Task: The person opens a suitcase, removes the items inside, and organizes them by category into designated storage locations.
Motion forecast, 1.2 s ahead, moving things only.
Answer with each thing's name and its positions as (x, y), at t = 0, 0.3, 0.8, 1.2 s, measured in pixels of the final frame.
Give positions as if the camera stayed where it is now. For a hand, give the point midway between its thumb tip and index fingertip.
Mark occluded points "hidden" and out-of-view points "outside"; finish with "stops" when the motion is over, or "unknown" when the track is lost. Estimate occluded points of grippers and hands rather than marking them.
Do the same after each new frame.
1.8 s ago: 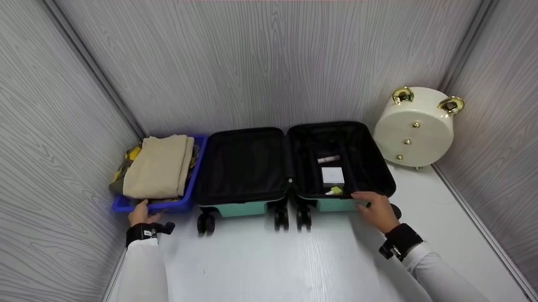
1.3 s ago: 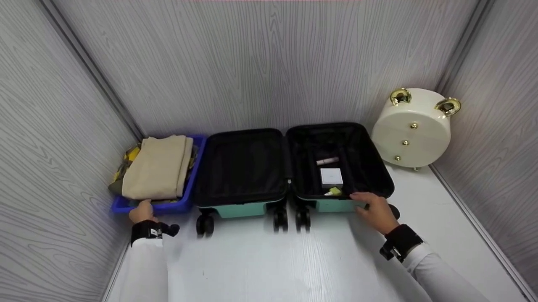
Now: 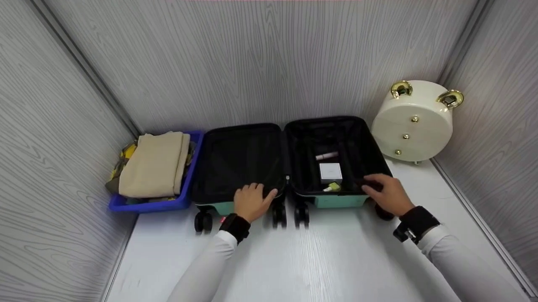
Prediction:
right hand: (361, 178) (397, 146) (428, 115) unknown

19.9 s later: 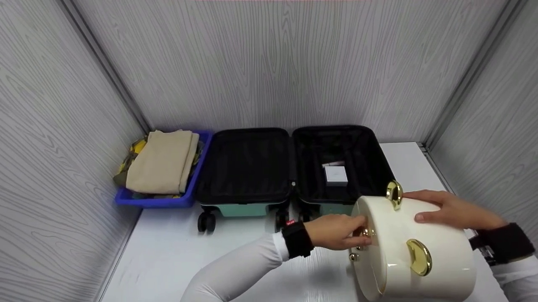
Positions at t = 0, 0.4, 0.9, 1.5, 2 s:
left hand: (362, 235) (357, 246) (340, 245) (325, 246) (325, 196)

